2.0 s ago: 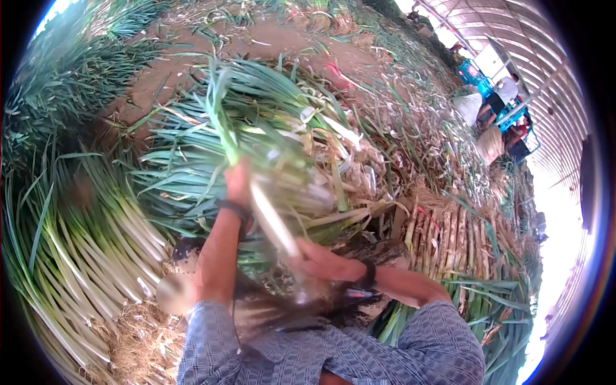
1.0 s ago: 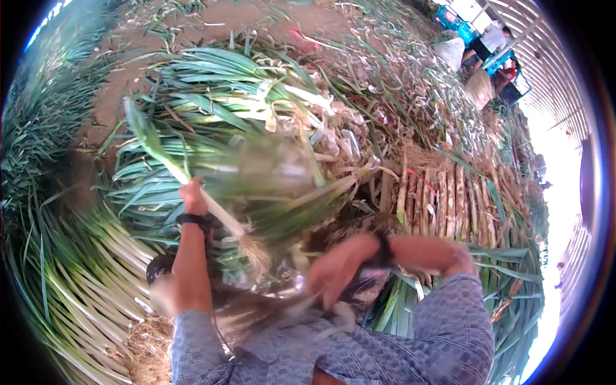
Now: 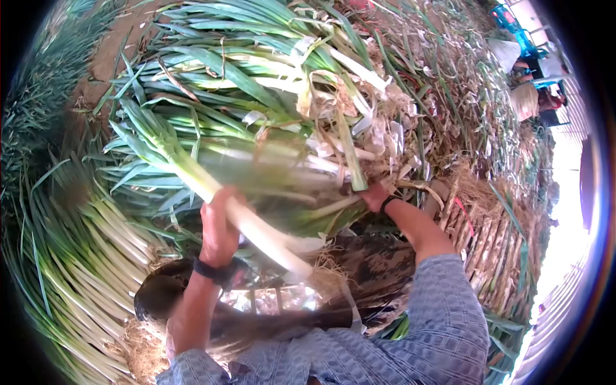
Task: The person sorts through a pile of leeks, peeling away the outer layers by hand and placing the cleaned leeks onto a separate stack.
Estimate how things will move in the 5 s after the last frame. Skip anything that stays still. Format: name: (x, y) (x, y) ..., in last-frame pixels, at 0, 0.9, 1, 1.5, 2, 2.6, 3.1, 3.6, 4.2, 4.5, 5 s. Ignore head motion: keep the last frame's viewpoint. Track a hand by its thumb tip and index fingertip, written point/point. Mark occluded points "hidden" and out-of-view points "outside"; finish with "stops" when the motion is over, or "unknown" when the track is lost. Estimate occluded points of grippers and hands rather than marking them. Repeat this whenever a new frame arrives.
bunch of leeks: (221, 198) (155, 218) (170, 217) (188, 207) (158, 192) (174, 186) (181, 198) (171, 202) (162, 221) (154, 237) (181, 215)
leek with green leaves: hidden (272, 98) (199, 158) (177, 187) (177, 187) (217, 133) (179, 189) (158, 168) hidden hidden hidden
left hand: (231, 192)/(229, 188) (182, 226)/(181, 212) (191, 222)/(194, 216) (199, 210)/(212, 199) (170, 189)/(177, 184) (192, 196)/(197, 197) (203, 206)/(204, 203) (195, 211)/(199, 211) (169, 219)/(194, 210) (170, 213)/(186, 209) (190, 219)/(202, 213)
right hand: (359, 196)/(357, 192) (301, 130)/(313, 104) (280, 161)/(279, 164) (229, 251)/(229, 229) (387, 259)/(389, 251) (232, 188)/(235, 175) (243, 220)/(241, 226) (233, 201)/(228, 209) (223, 257)/(224, 272) (230, 327)/(242, 324) (378, 235)/(390, 204)

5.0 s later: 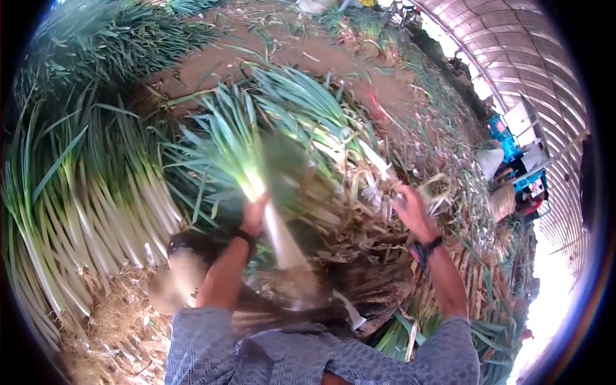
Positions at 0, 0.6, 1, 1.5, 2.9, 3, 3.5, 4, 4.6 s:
bunch of leeks: (255, 193) (269, 204) (286, 211) (281, 218) (286, 214) (284, 212) (274, 204) (260, 195) (277, 193)
thin leek leaf strip: hidden hidden (308, 190) (390, 205) hidden hidden hidden hidden hidden
white strip of leek skin: hidden hidden hidden hidden hidden hidden (333, 303) (444, 235) hidden
left hand: (266, 194)/(268, 199) (279, 218)/(283, 218) (295, 228)/(294, 225) (291, 228)/(290, 230) (290, 229)/(294, 229) (288, 226)/(295, 227) (278, 195)/(285, 201) (263, 180)/(272, 184) (286, 198)/(285, 199)
right hand: (387, 203)/(392, 190) (276, 185)/(278, 182) (300, 204)/(304, 201) (419, 185)/(416, 183) (294, 209)/(296, 207) (299, 214)/(299, 217) (359, 329)/(366, 324) (418, 250)/(419, 238) (340, 235)/(335, 229)

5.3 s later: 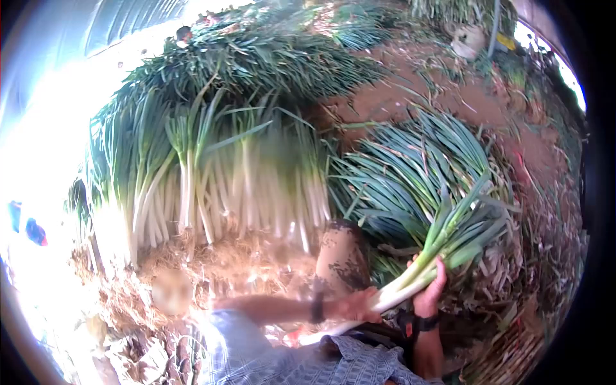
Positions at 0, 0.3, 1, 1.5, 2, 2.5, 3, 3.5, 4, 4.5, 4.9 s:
bunch of leeks: (414, 279) (323, 144) (183, 178) (268, 160) hidden hidden hidden hidden hidden hidden hidden
bunch of leeks: hidden hidden hidden hidden hidden (398, 268) (396, 272) (396, 269) (411, 257) (497, 193) (492, 158)
left hand: (380, 319)/(381, 294) (291, 220)/(302, 191) (188, 199)/(165, 197) (277, 175)/(280, 175) (425, 179)/(426, 181) (431, 197)/(434, 197) (437, 211)/(439, 213) (434, 218)/(436, 216) (436, 250)/(440, 249) (440, 268)/(438, 268) (460, 197)/(465, 188)
right hand: (443, 256)/(430, 248) (357, 199)/(362, 140) (413, 267)/(420, 258) (454, 262)/(455, 261) (405, 263)/(409, 250) (407, 284)/(414, 265) (397, 296)/(405, 270) (401, 279)/(402, 271) (418, 270)/(423, 258) (500, 194)/(503, 175) (501, 139)/(502, 133)

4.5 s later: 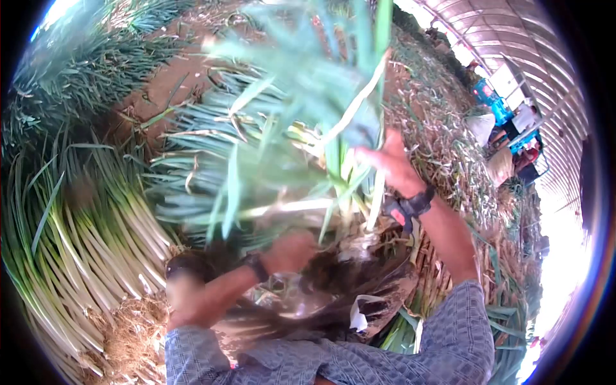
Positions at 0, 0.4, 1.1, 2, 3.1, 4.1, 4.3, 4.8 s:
bunch of leeks: (351, 154) (329, 109) (254, 128) (249, 133) (242, 162) (244, 186) (251, 184) (259, 193)
left hand: (312, 249)/(310, 248) (296, 164)/(299, 150) (261, 129)/(267, 128) (238, 118)/(262, 134) (249, 150)/(251, 157) (256, 193)/(251, 200) (262, 192)/(257, 200) (271, 200)/(266, 212)
right hand: (356, 155)/(351, 126) (342, 84)/(340, 75) (309, 144)/(314, 132) (346, 204)/(338, 188) (280, 236)/(285, 225) (284, 210)/(288, 203) (286, 198)/(288, 193) (301, 214)/(297, 218)

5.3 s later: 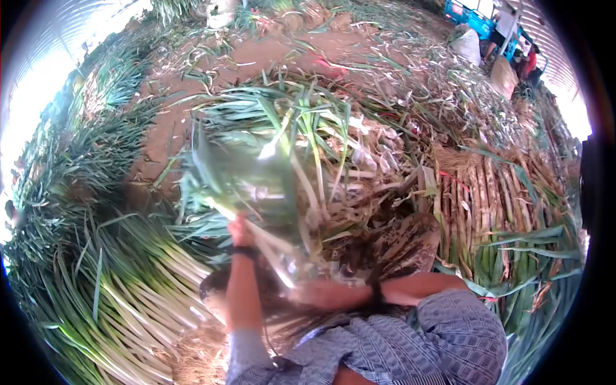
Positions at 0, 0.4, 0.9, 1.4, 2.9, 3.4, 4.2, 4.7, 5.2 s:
bunch of leeks: (234, 218) (245, 222) (250, 214) (257, 222) (274, 214) (285, 218) (289, 217) (279, 225) (276, 223)
leek with loose white skin: (294, 162) (294, 162) (274, 142) (264, 186) (258, 211) (264, 202) (275, 198) (272, 211) (279, 222)
green leek leaf with white sheath: hidden hidden hidden hidden hidden hidden hidden (309, 206) (308, 312)
left hand: (246, 214)/(248, 219) (258, 223)/(258, 222) (266, 214)/(267, 216) (271, 221)/(274, 225) (291, 235)/(291, 232) (304, 233)/(306, 232) (299, 230)/(305, 231) (285, 225)/(294, 226) (278, 223)/(284, 218)
right hand: (305, 290)/(307, 292) (322, 196)/(323, 193) (295, 186)/(295, 185) (300, 240)/(297, 243) (283, 201)/(284, 190) (299, 216)/(291, 216) (301, 181)/(299, 178) (312, 230)/(312, 232) (347, 322)/(346, 322)

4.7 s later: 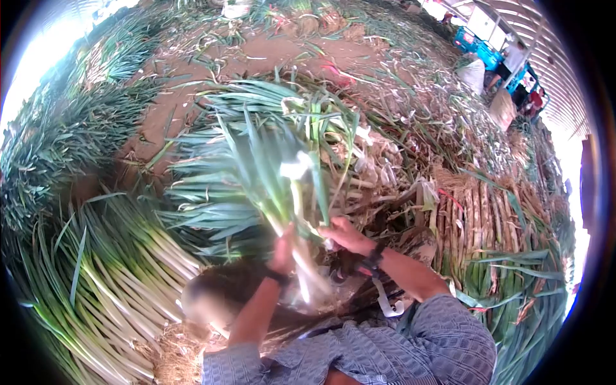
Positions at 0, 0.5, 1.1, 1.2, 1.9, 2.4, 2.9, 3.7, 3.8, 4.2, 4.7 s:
bunch of leeks: (284, 223) (281, 221) (280, 218) (284, 223) (279, 201) (265, 218) (283, 221) (308, 219) (316, 219) (334, 226) (57, 295)
green leek leaf with white sheath: (322, 207) (317, 313) (333, 236) (340, 223) (465, 271) (454, 125) hidden hidden hidden hidden hidden
left hand: (291, 224)/(298, 226) (284, 221)/(289, 217) (290, 217)/(293, 216) (299, 221)/(299, 222) (279, 193)/(280, 190) (270, 213)/(269, 210) (282, 210)/(287, 206) (319, 251)/(317, 241) (331, 266)/(328, 249) (350, 297)/(329, 275) (91, 316)/(86, 313)
right hand: (320, 232)/(319, 233) (352, 324)/(349, 324) (358, 273)/(351, 270) (356, 265)/(348, 260) (447, 280)/(439, 253) (366, 214)/(362, 201) (315, 255)/(309, 252) (314, 223)/(311, 212) (313, 226)/(309, 221) (333, 225)/(328, 213) (215, 290)/(200, 241)

